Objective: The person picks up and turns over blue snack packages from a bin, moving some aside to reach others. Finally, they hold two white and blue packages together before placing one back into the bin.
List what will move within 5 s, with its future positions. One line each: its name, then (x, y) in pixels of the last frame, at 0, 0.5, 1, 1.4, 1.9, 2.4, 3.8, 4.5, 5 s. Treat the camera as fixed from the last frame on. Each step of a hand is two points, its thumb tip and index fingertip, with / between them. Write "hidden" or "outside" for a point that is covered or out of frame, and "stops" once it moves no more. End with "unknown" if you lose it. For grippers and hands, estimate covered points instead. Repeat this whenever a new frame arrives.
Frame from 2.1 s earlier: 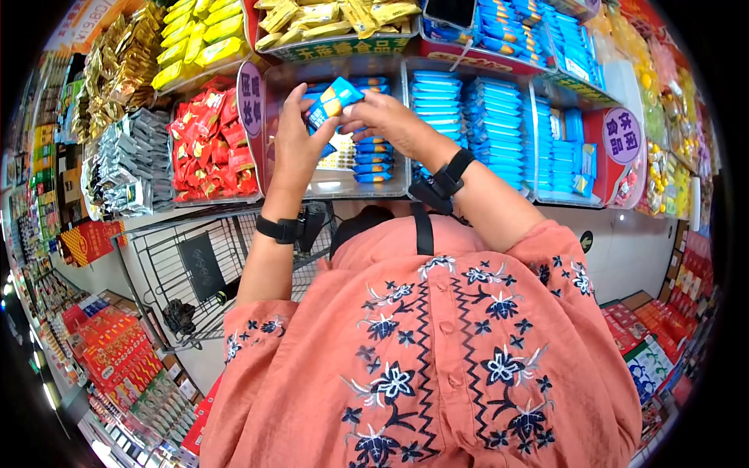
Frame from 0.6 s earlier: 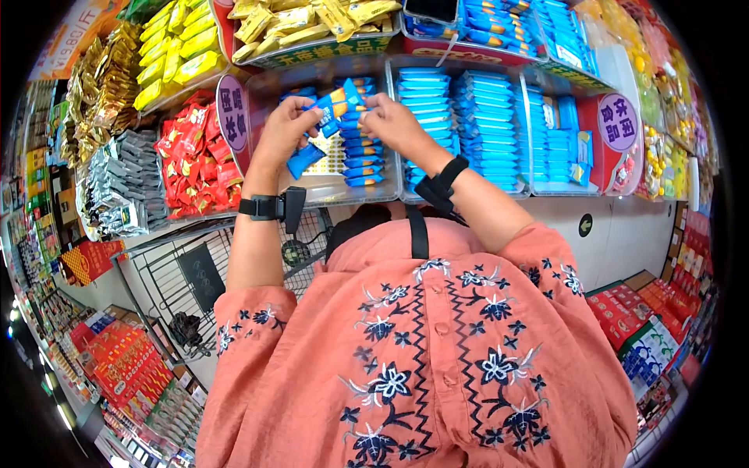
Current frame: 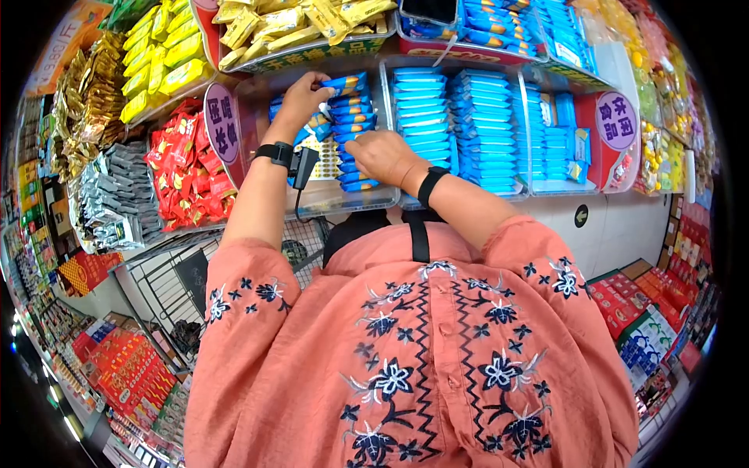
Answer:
blue snack package: hidden hidden hidden (299, 111) (289, 101) (297, 141) (336, 142) (327, 127) (325, 111)
left hand: (332, 90)/(327, 79) (337, 84)/(320, 86) (296, 105)/(286, 93) (296, 115)/(288, 101) (291, 104)/(281, 101) (287, 135)/(294, 133) (304, 137)/(306, 130) (316, 135)/(320, 130) (320, 115)/(312, 107)
right hand: (359, 158)/(357, 152) (357, 160)/(356, 151) (356, 159)/(357, 152) (357, 158)/(357, 151) (357, 158)/(357, 152) (347, 123)/(343, 118) (351, 109)/(339, 122) (346, 121)/(341, 121) (351, 153)/(353, 149)

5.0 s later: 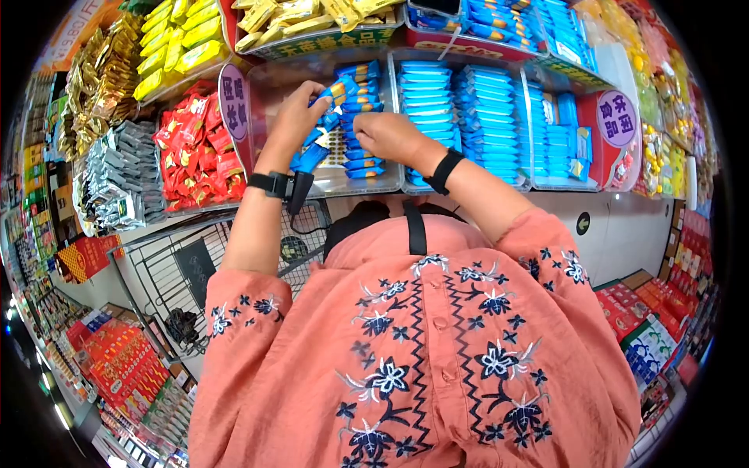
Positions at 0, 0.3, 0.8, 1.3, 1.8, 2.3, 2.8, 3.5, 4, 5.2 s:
blue snack package: (335, 91) (356, 77) (356, 78) (359, 77) (357, 80) (357, 80) hidden hidden hidden hidden
blue snack package: hidden hidden hidden hidden (310, 112) (310, 94) (313, 103) (327, 98) (327, 102) (340, 96)
left hand: (329, 98)/(322, 90) (348, 84)/(343, 72) (344, 87)/(326, 70) (349, 84)/(331, 72) (311, 119)/(300, 100) (319, 105)/(307, 92) (299, 108)/(309, 89) (305, 118)/(318, 98) (304, 121)/(316, 104) (330, 111)/(336, 98)
right hand: (357, 136)/(360, 132) (364, 142)/(362, 137) (362, 143)/(363, 136) (362, 142)/(362, 135) (362, 141)/(363, 136) (362, 141)/(362, 135) (342, 96)/(332, 115) (352, 105)/(346, 105) (352, 109)/(346, 110) (356, 108)/(353, 112)

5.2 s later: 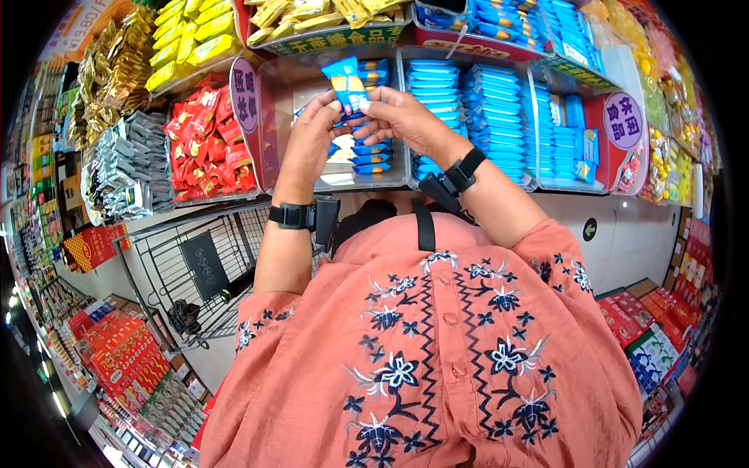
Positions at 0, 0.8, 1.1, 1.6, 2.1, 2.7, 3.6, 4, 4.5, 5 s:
blue snack package: (349, 90) (357, 82) (369, 77) (367, 75) (367, 75) (367, 75) hidden hidden hidden hidden
blue snack package: hidden hidden hidden (341, 111) (339, 112) (333, 114) (379, 87) (398, 76) (409, 85) (472, 58)
left hand: (338, 103)/(344, 92) (346, 91)/(345, 75) (358, 92)/(356, 79) (348, 78)/(336, 68) (333, 118)/(333, 92) (328, 116)/(317, 99) (346, 101)/(322, 78) (352, 83)/(335, 69) (341, 80)/(350, 95) (360, 59)/(366, 49)
right hand: (363, 101)/(360, 106) (373, 147)/(371, 143) (372, 147)/(370, 141) (372, 147)/(371, 140) (372, 147)/(372, 140) (372, 146)/(371, 140) (395, 67)/(379, 61) (411, 54)/(395, 62) (429, 61)/(401, 70) (496, 46)/(446, 41)

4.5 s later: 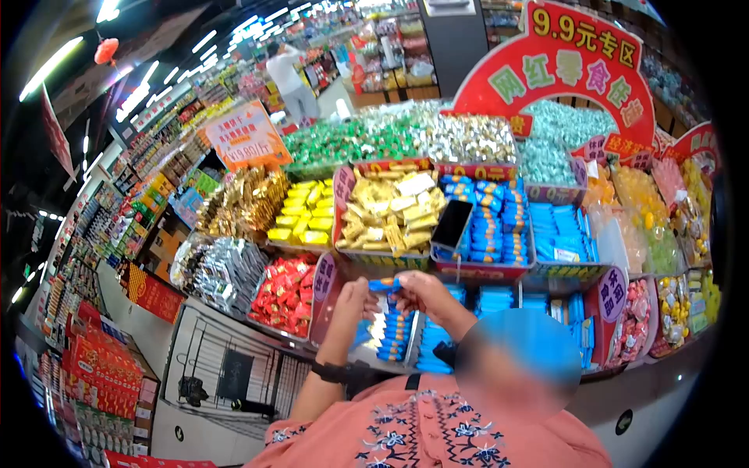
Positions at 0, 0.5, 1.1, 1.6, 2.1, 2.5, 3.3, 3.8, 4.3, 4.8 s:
blue snack package: (384, 285) (391, 271) (389, 264) (390, 265) (410, 264) (418, 274) (408, 282) (405, 307) (396, 291) (401, 296)
left hand: (361, 279)/(368, 290) (363, 270)/(373, 267) (366, 264)/(372, 265) (369, 265)/(376, 263) (402, 271)/(401, 259) (406, 277)/(405, 265) (404, 296)/(399, 270) (397, 321)/(403, 306) (391, 299)/(389, 289) (395, 305)/(395, 295)
right hand: (404, 277)/(396, 282) (417, 266)/(405, 266) (414, 257)/(399, 278) (413, 262)/(403, 284) (411, 274)/(402, 286) (408, 281)/(403, 290) (410, 279)/(403, 289) (408, 301)/(408, 304) (422, 281)/(421, 286) (420, 286)/(419, 292)

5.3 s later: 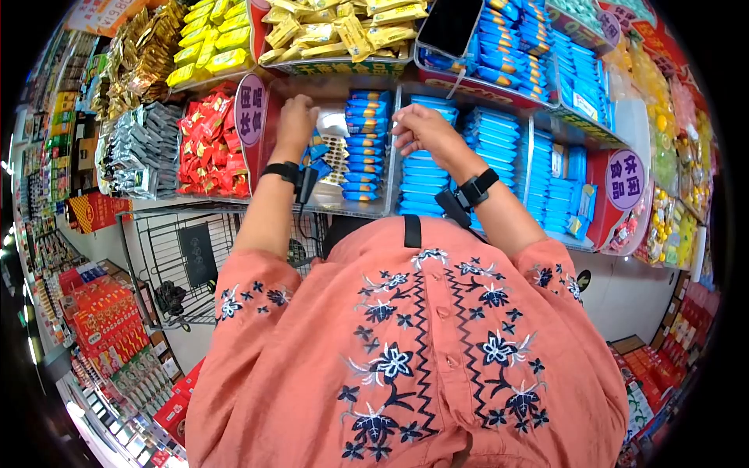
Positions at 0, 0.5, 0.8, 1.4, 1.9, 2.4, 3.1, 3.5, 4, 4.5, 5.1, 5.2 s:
blue snack package: (316, 145) (317, 150) (313, 137) (360, 131) (373, 134) (377, 128) (368, 132) (370, 131) (363, 131) (363, 131) (363, 131) hidden
blue snack package: (302, 159) (302, 159) (302, 159) (302, 159) (302, 159) (302, 159) (302, 159) (302, 159) hidden hidden (317, 124) (339, 119)
left hand: (317, 110)/(310, 102) (320, 142)/(310, 121) (320, 140)/(308, 123) (332, 117)/(338, 124) (327, 116)/(341, 121) (344, 125)/(342, 117) (355, 141)/(353, 128) (357, 137)/(358, 124) (334, 122)/(327, 111) (305, 147)/(301, 143) (307, 115)/(304, 104) (320, 112)/(321, 99)
right hand: (398, 115)/(394, 121) (393, 118)/(389, 124) (390, 120)/(387, 126) (373, 122)/(370, 125) (384, 121)/(381, 125) (388, 117)/(384, 120) (404, 109)/(398, 109) (395, 116)/(390, 116) (386, 124)/(382, 121) (385, 124)/(381, 121) (382, 121)/(379, 119) (375, 115)/(371, 115)

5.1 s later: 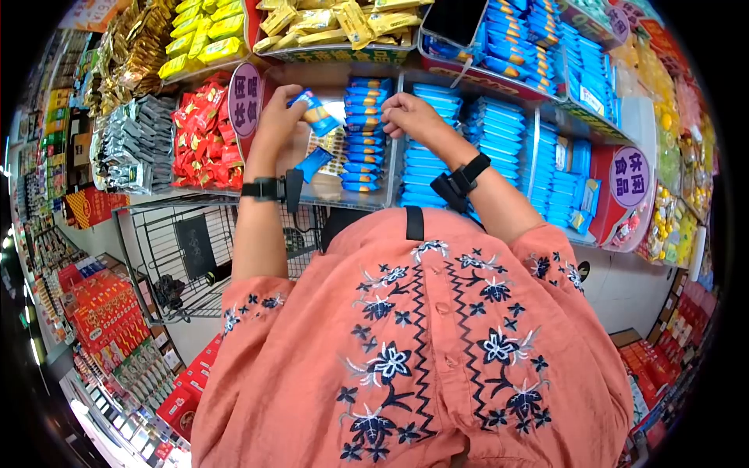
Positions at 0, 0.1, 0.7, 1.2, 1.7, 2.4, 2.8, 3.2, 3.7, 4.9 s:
blue snack package: (315, 113) (338, 109) (362, 108) (355, 115) (357, 116) (359, 113) (356, 114) (359, 119) (367, 129) (362, 127)
left hand: (304, 104)/(301, 93) (318, 101)/(319, 88) (328, 106)/(333, 97) (329, 116)/(328, 102) (329, 119)/(332, 107) (330, 120)/(335, 109) (341, 120)/(343, 110) (345, 129)/(339, 111) (356, 139)/(354, 122) (321, 161)/(316, 150)

